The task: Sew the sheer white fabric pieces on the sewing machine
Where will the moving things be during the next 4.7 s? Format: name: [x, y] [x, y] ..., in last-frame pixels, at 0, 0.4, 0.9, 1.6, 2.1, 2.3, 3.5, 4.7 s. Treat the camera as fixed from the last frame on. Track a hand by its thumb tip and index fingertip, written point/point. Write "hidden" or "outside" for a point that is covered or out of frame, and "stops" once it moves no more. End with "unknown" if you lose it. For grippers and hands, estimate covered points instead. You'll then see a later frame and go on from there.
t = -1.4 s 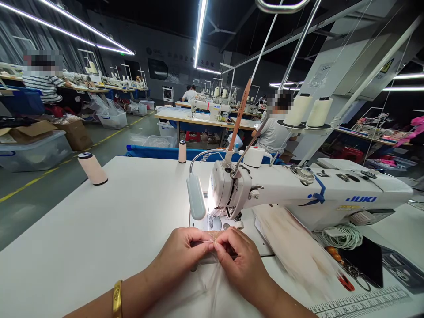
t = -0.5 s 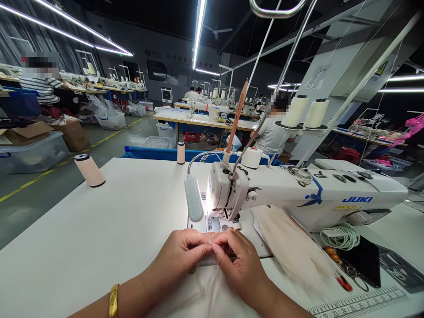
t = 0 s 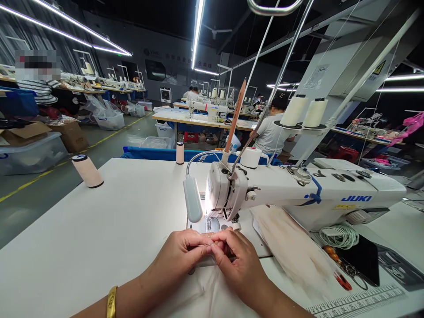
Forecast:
sheer white fabric piece: [207, 284] [207, 284] [207, 285] [209, 285] [210, 284] [210, 284] [209, 278] [198, 254]
left hand: [216, 245]/[222, 249] [215, 244]/[221, 246] [216, 245]/[221, 253] [216, 249]/[225, 240] [216, 245]/[211, 253] [213, 248]/[207, 253] [197, 241]/[203, 254] [196, 236]/[202, 243]
right hand: [216, 245]/[212, 244] [216, 245]/[213, 247] [218, 245]/[216, 252] [220, 246]/[217, 252] [218, 242]/[216, 251] [216, 243]/[214, 252] [217, 237]/[214, 241] [222, 241]/[211, 241]

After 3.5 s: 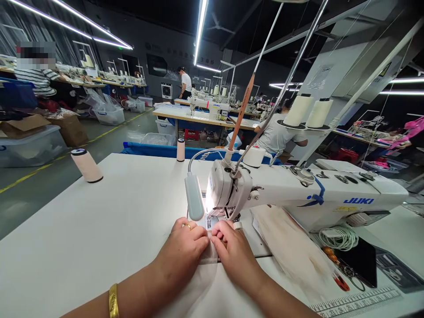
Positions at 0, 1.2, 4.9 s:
sheer white fabric piece: [209, 276] [198, 251] [204, 232]
left hand: [197, 239]/[202, 252] [196, 234]/[202, 241] [198, 245]/[194, 251]
right hand: [217, 236]/[214, 240] [222, 239]/[211, 239] [220, 247]/[209, 240]

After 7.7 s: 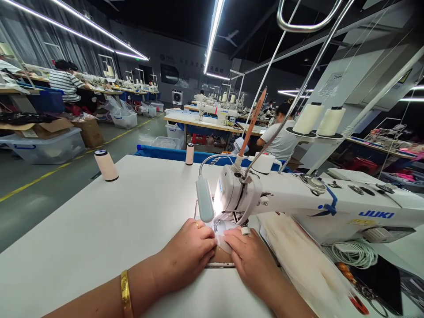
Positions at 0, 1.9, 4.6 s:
sheer white fabric piece: [221, 239] [200, 213] hidden
left hand: [213, 248]/[218, 252] [198, 193]/[196, 197] [233, 274]/[226, 262]
right hand: [239, 249]/[223, 242] [231, 245]/[215, 234] [297, 296]/[291, 290]

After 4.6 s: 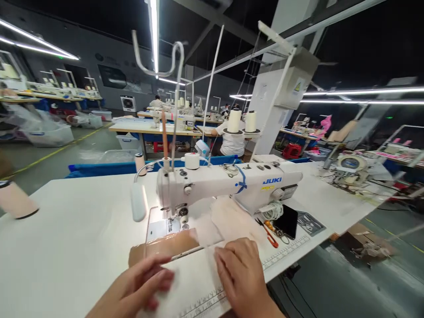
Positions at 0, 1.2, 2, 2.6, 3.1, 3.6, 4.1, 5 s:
sheer white fabric piece: [207, 247] [167, 286] [163, 281] [164, 281] [164, 282] [164, 283] [165, 282] [170, 274]
left hand: [170, 263]/[174, 258] [166, 257]/[153, 264] [169, 246]/[160, 254] [168, 245]/[163, 250] [168, 246]/[163, 249] [167, 249]/[157, 253] [166, 244]/[161, 255] [160, 246]/[163, 257]
right hand: [220, 258]/[215, 255] [166, 254]/[174, 251] [165, 244]/[170, 251] [165, 243]/[170, 249] [168, 244]/[172, 251] [170, 246]/[172, 252] [170, 244]/[174, 251] [179, 240]/[174, 241]

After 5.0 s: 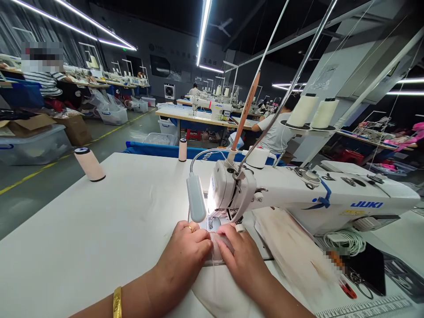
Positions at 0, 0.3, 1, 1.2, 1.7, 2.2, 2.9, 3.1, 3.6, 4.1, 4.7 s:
sheer white fabric piece: [215, 277] [215, 274] [215, 269] [217, 268] [216, 237] [214, 233] [214, 250] [212, 246] [210, 240] [212, 246] [214, 239]
right hand: [223, 239]/[217, 238] [224, 241]/[211, 240] [225, 235]/[213, 230] [223, 244]/[215, 236] [226, 241]/[220, 245] [229, 233]/[224, 242] [219, 260]/[227, 270] [220, 253]/[225, 265] [219, 245]/[215, 245] [217, 263]/[225, 266] [217, 257]/[218, 257]

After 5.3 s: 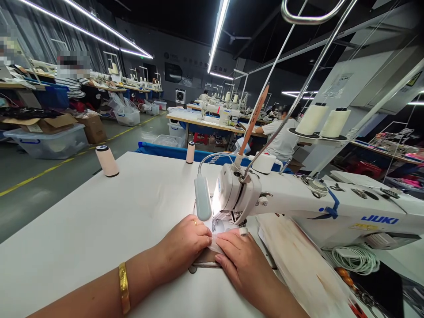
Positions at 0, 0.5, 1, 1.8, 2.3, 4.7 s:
sheer white fabric piece: [217, 238] [215, 236] [214, 231] [215, 254] [216, 251] [211, 230]
left hand: [205, 240]/[209, 250] [204, 232]/[204, 242] [206, 235]/[209, 233] [208, 253]/[206, 267] [206, 254]/[210, 261] [205, 233]/[203, 242]
right hand: [220, 253]/[215, 250] [220, 247]/[213, 238] [222, 244]/[213, 236] [230, 253]/[221, 259] [234, 251]/[219, 250] [234, 245]/[218, 228]

